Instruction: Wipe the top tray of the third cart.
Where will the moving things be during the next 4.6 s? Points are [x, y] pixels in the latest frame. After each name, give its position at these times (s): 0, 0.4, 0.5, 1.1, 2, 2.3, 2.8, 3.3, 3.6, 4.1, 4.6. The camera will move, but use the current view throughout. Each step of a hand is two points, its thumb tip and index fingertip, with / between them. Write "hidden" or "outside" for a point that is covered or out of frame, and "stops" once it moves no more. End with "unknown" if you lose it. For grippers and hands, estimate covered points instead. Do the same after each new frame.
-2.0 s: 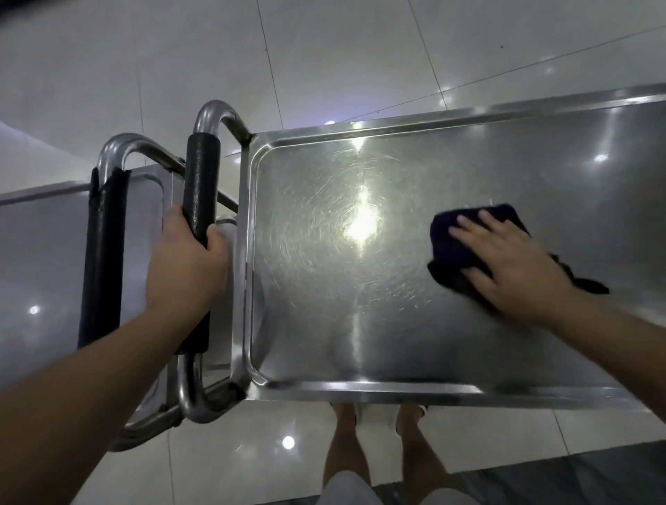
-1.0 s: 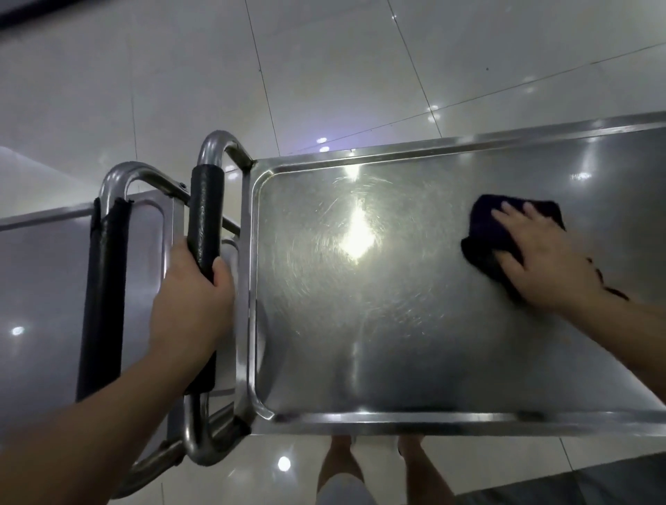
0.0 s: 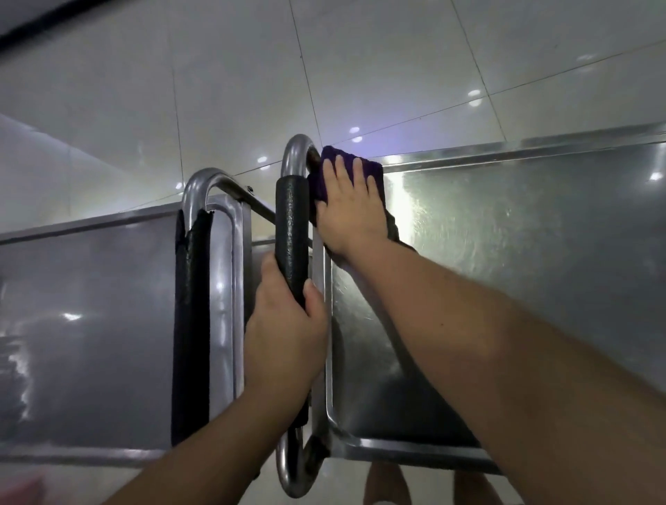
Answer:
dark purple cleaning cloth: [349, 187] [638, 196] outside [376, 255] [351, 306] [513, 292] [533, 331] [455, 373] outside [352, 411] outside
left hand: [311, 278]/[287, 251] [314, 279]/[298, 262] [313, 278]/[297, 266] [309, 278]/[294, 262] [308, 274]/[290, 260] [312, 279]/[295, 265] [315, 281]/[299, 268] [312, 282]/[298, 266] stops
right hand: [321, 204]/[329, 165] [617, 200]/[649, 171] [655, 205]/outside [367, 275]/[361, 235] [313, 331]/[318, 283] [490, 307]/[497, 264] [497, 346]/[523, 301] [434, 399]/[436, 347] outside [332, 443]/[331, 390] outside

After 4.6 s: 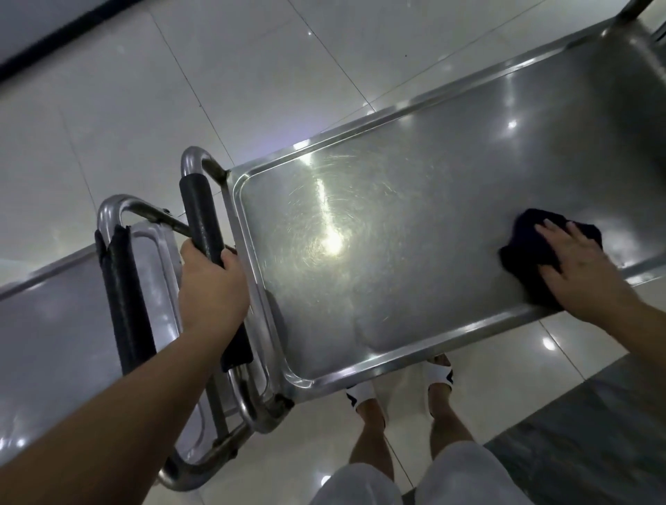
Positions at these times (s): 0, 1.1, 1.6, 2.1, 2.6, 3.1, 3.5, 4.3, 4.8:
dark purple cleaning cloth: [546, 252] [553, 247] [571, 241] [660, 183] [574, 153] [482, 165] [590, 84] [460, 90] [627, 67]
left hand: [226, 251]/[208, 245] [453, 273]/[428, 249] [463, 238]/[440, 212] [466, 240]/[441, 213] [461, 242]/[439, 214] stops
right hand: [544, 264]/[541, 232] [539, 267]/[536, 231] [562, 264]/[545, 227] [645, 198]/[656, 168] [571, 176]/[561, 145] [473, 185]/[463, 153] [584, 94]/[586, 71] [458, 108]/[444, 82] [620, 75]/[620, 55]

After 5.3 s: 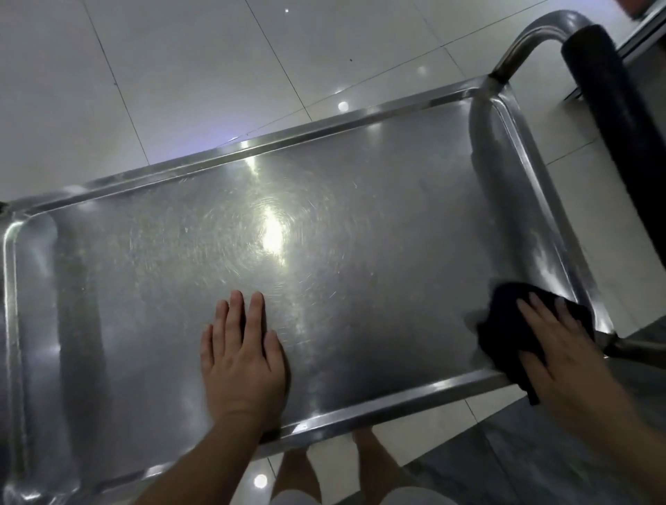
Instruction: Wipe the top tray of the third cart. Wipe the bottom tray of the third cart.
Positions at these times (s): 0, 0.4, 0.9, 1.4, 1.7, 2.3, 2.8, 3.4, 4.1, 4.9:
dark purple cleaning cloth: [529, 329] [442, 119] [475, 357] [395, 131] [339, 260] [542, 310] [333, 342] [340, 440] outside outside
left hand: [267, 333]/[249, 295] [268, 330]/[250, 292] [266, 335]/[248, 296] [268, 331]/[251, 292] [265, 333]/[249, 294] [264, 335]/[248, 296] [262, 333]/[249, 294] [260, 339]/[249, 295] outside/[169, 475] outside
right hand: [523, 352]/[515, 309] [432, 123]/[437, 87] [475, 396]/[452, 344] [382, 136]/[392, 99] [329, 291]/[317, 249] [522, 315]/[538, 281] [317, 375]/[305, 333] [326, 412]/[342, 413] [335, 483]/outside outside

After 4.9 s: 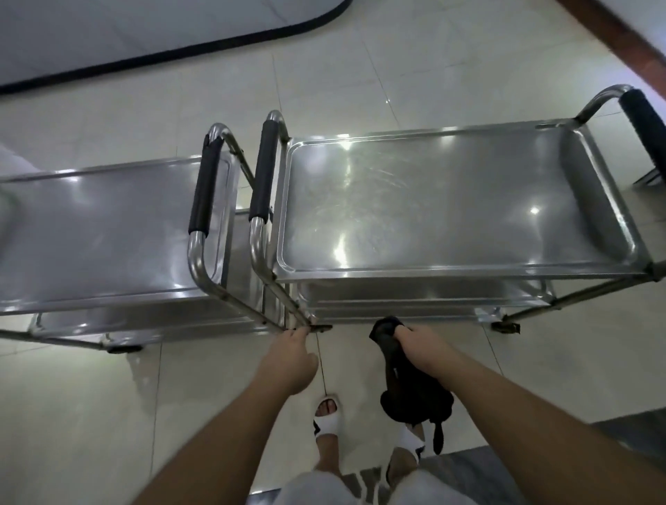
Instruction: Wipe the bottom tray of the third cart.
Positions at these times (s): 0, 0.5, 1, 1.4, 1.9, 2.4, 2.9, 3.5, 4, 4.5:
dark purple cleaning cloth: [410, 380] [393, 381] [343, 351] [343, 321] [337, 303] [312, 298] [426, 289] [312, 273] [375, 263] [309, 288]
left hand: [312, 353]/[306, 326] [310, 371]/[304, 347] [291, 339]/[286, 330] [293, 297]/[288, 297] [290, 291]/[291, 298] stops
right hand: [399, 331]/[395, 349] [388, 342]/[383, 358] [350, 325]/[343, 332] [345, 299]/[340, 306] [337, 287]/[337, 289] [300, 301]/[293, 288] [417, 283]/[432, 270] [306, 273]/[305, 258] [367, 260]/[378, 249] [296, 292]/[294, 275]

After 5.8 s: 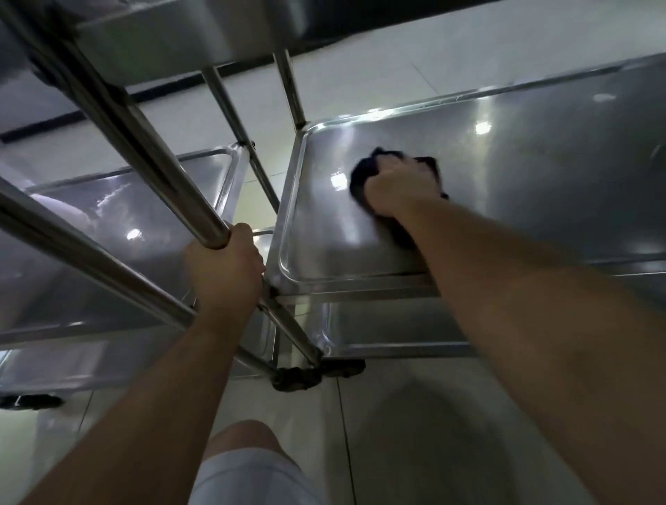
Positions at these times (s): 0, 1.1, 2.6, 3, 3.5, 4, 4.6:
dark purple cleaning cloth: [393, 185] [663, 206] [323, 250] [511, 225] [568, 226] [566, 227] [606, 219]
left hand: [244, 234]/[244, 236] [246, 230]/[247, 235] [244, 239]/[254, 246] [246, 239]/[249, 242] [298, 315]/[271, 314] [462, 273]/[460, 257] [511, 230]/[485, 223]
right hand: [377, 178]/[381, 169] [643, 188]/[654, 166] [305, 260]/[294, 229] [490, 213]/[490, 183] [540, 214]/[544, 182] [543, 213]/[545, 179] [585, 211]/[574, 177]

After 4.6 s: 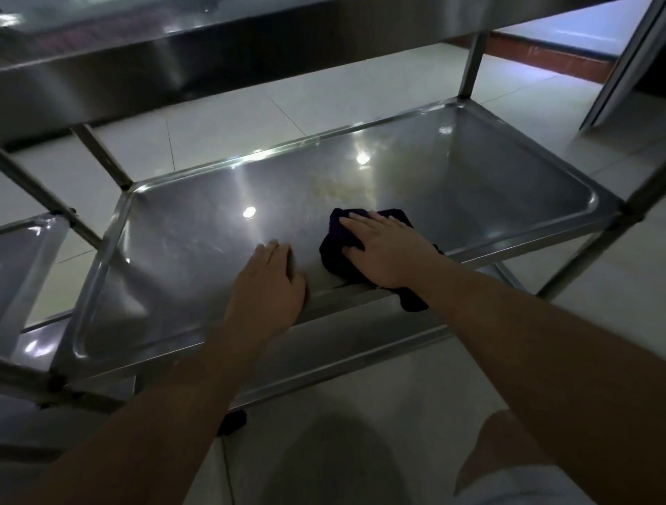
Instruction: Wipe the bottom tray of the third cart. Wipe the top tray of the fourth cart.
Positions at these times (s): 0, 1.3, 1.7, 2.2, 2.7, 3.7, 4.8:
dark purple cleaning cloth: [366, 246] [492, 177] [465, 206] [539, 188] [435, 268] [464, 278] hidden
left hand: [296, 268]/[286, 262] [289, 272]/[283, 243] [289, 271]/[283, 245] [290, 271]/[283, 245] [293, 269]/[284, 247] [283, 270]/[281, 260] unknown
right hand: [346, 243]/[341, 215] [475, 171]/[472, 152] [445, 206]/[442, 179] [522, 180]/[529, 160] [430, 253]/[430, 256] [453, 235]/[470, 261] unknown

